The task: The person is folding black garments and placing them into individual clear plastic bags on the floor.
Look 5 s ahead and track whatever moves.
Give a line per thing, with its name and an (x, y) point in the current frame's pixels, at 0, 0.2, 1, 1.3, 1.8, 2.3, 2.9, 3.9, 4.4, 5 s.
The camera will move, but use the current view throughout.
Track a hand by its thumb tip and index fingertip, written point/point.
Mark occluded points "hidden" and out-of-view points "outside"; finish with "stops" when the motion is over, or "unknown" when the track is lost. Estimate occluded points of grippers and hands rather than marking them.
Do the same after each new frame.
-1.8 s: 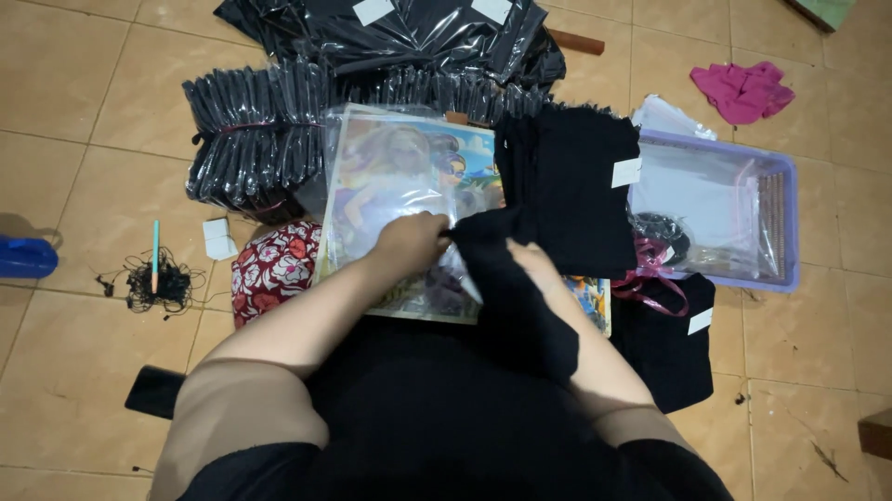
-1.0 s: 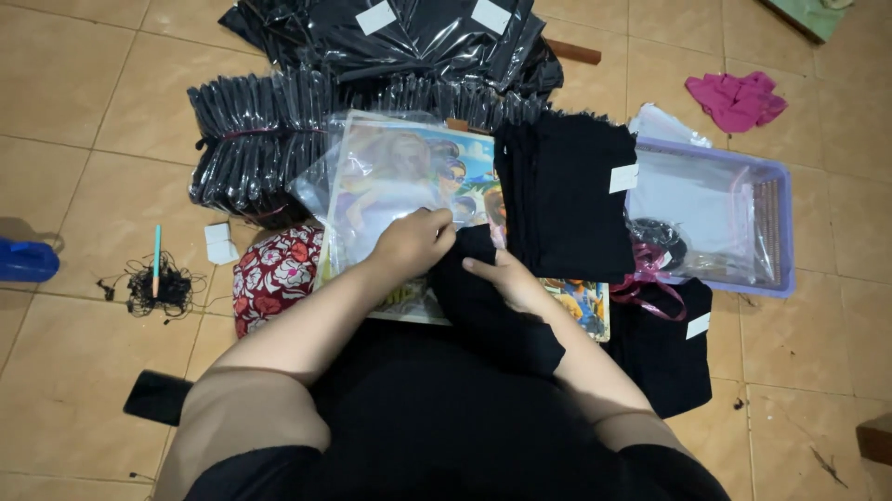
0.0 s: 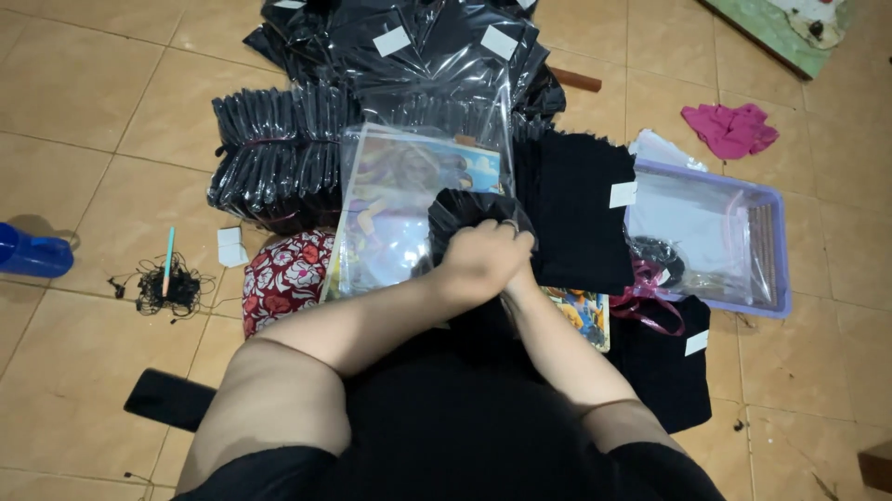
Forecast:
folded black garment: (477, 257) (497, 235) (476, 209) (453, 224) (448, 228) (443, 237) (441, 233) (447, 241) stops
clear plastic bag: (453, 160) (499, 143) (474, 150) (445, 182) (439, 200) (440, 209) (440, 210) (447, 219) stops
left hand: (481, 236)/(473, 226) (473, 221)/(465, 194) (456, 208)/(414, 158) (400, 199)/(444, 190) (403, 195)/(445, 195) (395, 187)/(408, 195) (410, 203)/(390, 186) (401, 288)/(396, 277) (397, 289)/(395, 282) (389, 284)/(391, 286)
right hand: (497, 234)/(496, 229) (511, 212)/(511, 213) (480, 156)/(486, 155) (425, 187)/(440, 154) (443, 211)/(414, 192) (427, 231)/(424, 197) (398, 218)/(387, 183) (480, 279)/(499, 242) (484, 288)/(496, 294) (491, 297)/(501, 276)

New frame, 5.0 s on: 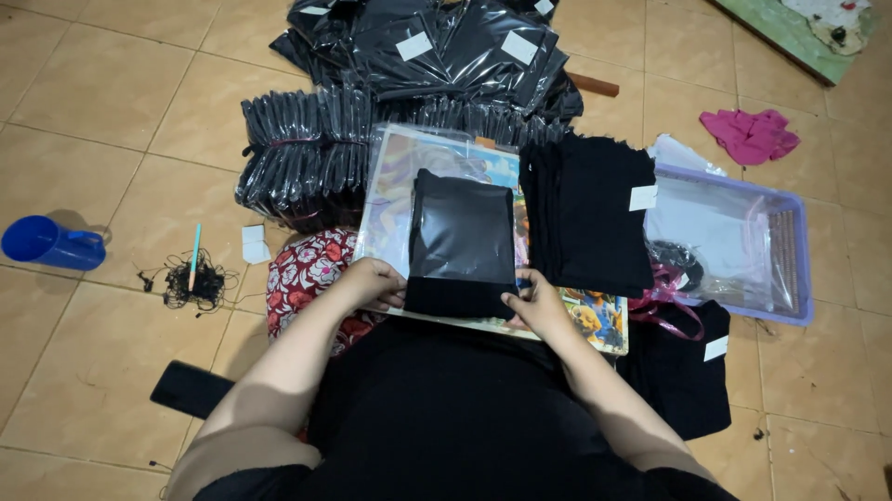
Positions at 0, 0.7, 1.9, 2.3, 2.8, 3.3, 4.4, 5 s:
folded black garment: (461, 246) (457, 268) (442, 198) (443, 195) (444, 195) (435, 206) (441, 218) (447, 218)
clear plastic bag: (463, 227) (457, 247) (442, 198) (443, 195) (444, 195) (435, 206) (441, 218) (447, 221)
left hand: (404, 284)/(406, 287) (408, 301)/(407, 306) (402, 252)/(394, 253) (419, 244)/(411, 254) (429, 245)/(421, 256) (426, 255)/(418, 248) (439, 205)/(440, 162) (426, 260)/(410, 240)
right hand: (505, 299)/(514, 278) (505, 302)/(496, 302) (437, 255)/(438, 218) (441, 261)/(439, 229) (436, 229)/(434, 198) (426, 208)/(410, 182) (476, 311)/(481, 260) (500, 280)/(509, 274)

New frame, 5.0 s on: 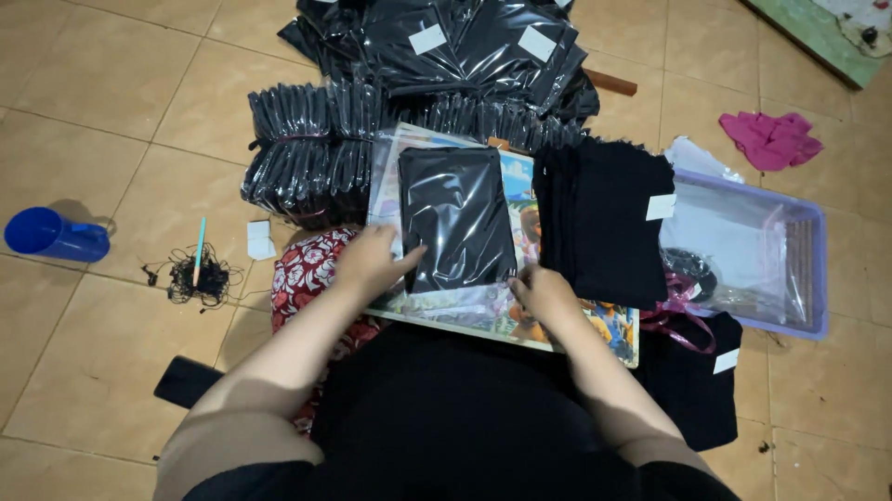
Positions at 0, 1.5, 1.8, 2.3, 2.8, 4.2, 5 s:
folded black garment: (456, 220) (446, 201) (446, 204) (444, 202) (444, 203) (441, 214) (442, 213)
clear plastic bag: (456, 223) (446, 206) (447, 209) (445, 207) (445, 208) (442, 219) (442, 218)
thin adhesive backing strip: hidden hidden hidden hidden (470, 285) (702, 390) (702, 390)
left hand: (434, 264)/(417, 242) (412, 278)/(411, 273) (408, 281)/(407, 279) (455, 270)/(470, 247) (458, 276)/(475, 250) (390, 306)/(393, 300) (383, 300)/(387, 296)
right hand: (508, 284)/(517, 278) (499, 264)/(498, 258) (498, 275)/(499, 263) (477, 289)/(479, 282) (458, 301)/(464, 297) (501, 300)/(500, 298) (499, 298)/(498, 290)

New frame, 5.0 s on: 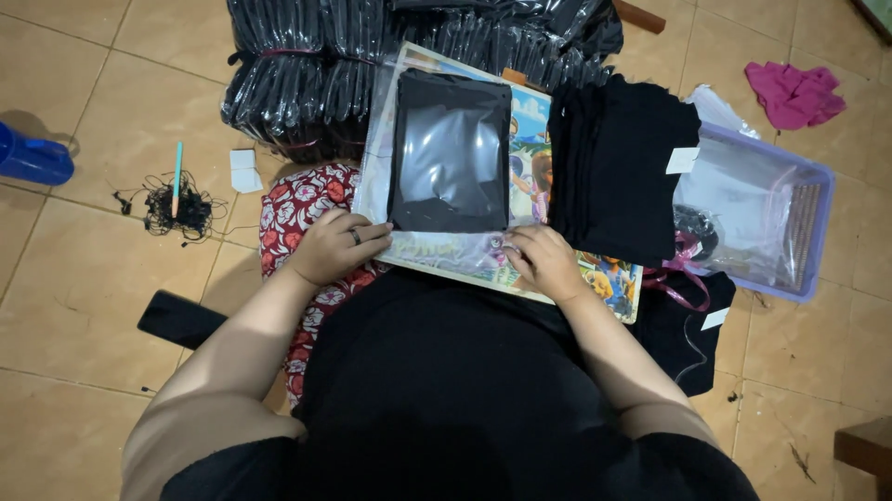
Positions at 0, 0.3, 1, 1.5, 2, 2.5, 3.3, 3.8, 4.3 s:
left hand: (383, 245)/(387, 241) (376, 245)/(382, 241) (380, 230)/(375, 229) (383, 212)/(375, 218) (381, 205)/(379, 194) (459, 148)/(446, 96) (456, 144)/(439, 109) (457, 144)/(440, 107) (448, 135)/(438, 98)
right hand: (504, 249)/(504, 241) (508, 254)/(504, 250) (511, 241)/(503, 243) (513, 219)/(507, 226) (503, 212)/(510, 215) (460, 147)/(459, 116) (453, 150)/(448, 115) (455, 153)/(451, 113) (446, 147)/(444, 108)

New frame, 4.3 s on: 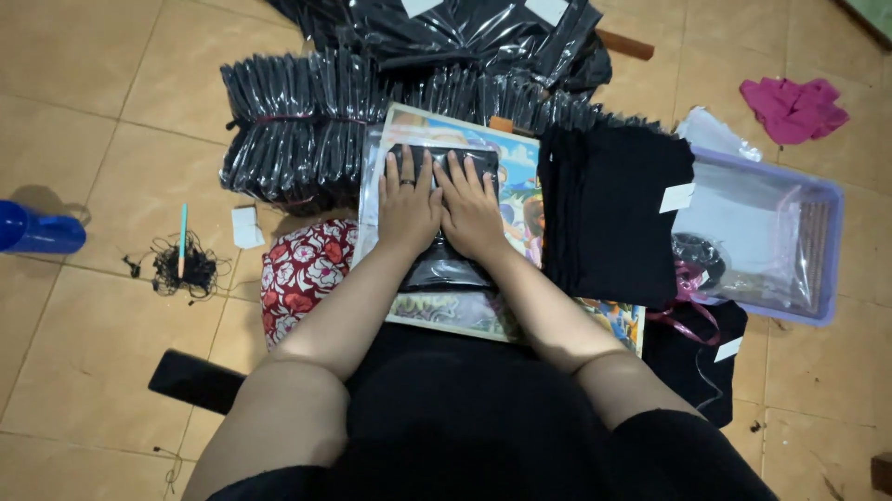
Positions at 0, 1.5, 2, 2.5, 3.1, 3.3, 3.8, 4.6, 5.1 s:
folded black garment: (442, 214) (444, 207) (423, 152) (419, 223) (421, 223) (424, 225) (427, 252) (474, 28) (474, 28)
clear plastic bag: (442, 214) (444, 207) (423, 152) (419, 223) (421, 223) (424, 225) (427, 252) (474, 28) (474, 28)
clear plastic bag: hidden hidden hidden hidden hidden hidden (439, 171) (415, 215) (434, 210)
left hand: (440, 191)/(428, 156) (427, 185)/(408, 162) (459, 241)/(487, 215) (450, 240)/(442, 194) (443, 231)/(437, 193) (409, 209)/(405, 174) (400, 219)/(402, 209) (426, 257)/(436, 226) (459, 243)/(446, 202)
right hand: (439, 202)/(434, 166) (455, 251)/(450, 223) (548, 226)/(515, 209) (451, 263)/(456, 218) (462, 261)/(463, 213) (495, 255)/(507, 219) (487, 264)/(488, 233) (483, 155)/(479, 146) (490, 320)/(485, 292)

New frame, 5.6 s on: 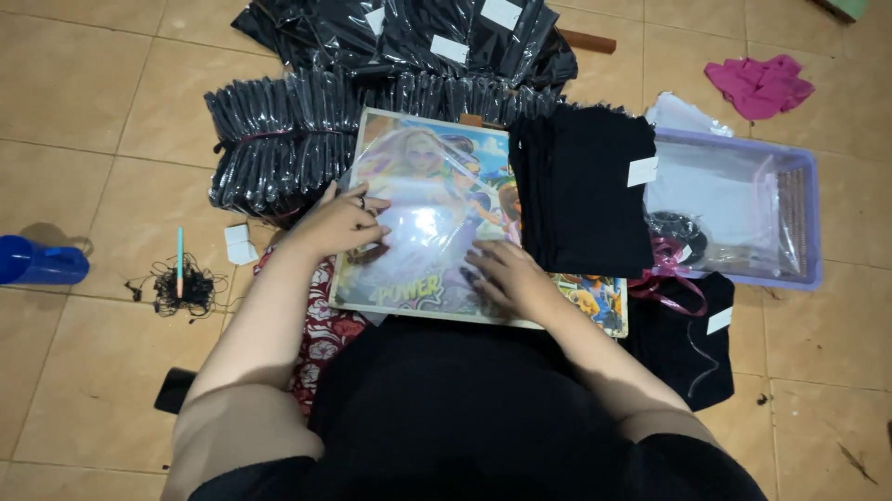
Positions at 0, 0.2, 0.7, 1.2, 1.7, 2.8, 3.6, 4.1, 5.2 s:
clear plastic bag: (411, 216) (407, 217) (428, 227) (419, 213) (436, 222) (447, 239) (472, 227) stops
folded black garment: (599, 195) (599, 195) (599, 195) (599, 195) (599, 195) (589, 190) (568, 208) (571, 210) (586, 210)
left hand: (391, 234)/(390, 237) (419, 210)/(410, 193) (394, 238)/(417, 233) (477, 255)/(472, 218) (459, 241)/(451, 234) (463, 236)/(473, 209) (561, 182)/(542, 173) (564, 177)/(541, 160) (573, 168)/(565, 153)
right hand: (476, 286)/(467, 266) (456, 293)/(449, 265) (484, 297)/(478, 275) (474, 314)/(467, 294) (478, 301)/(475, 266) (559, 265)/(564, 221) (606, 230)/(614, 207) (645, 178)/(642, 182) (628, 194)/(663, 161)

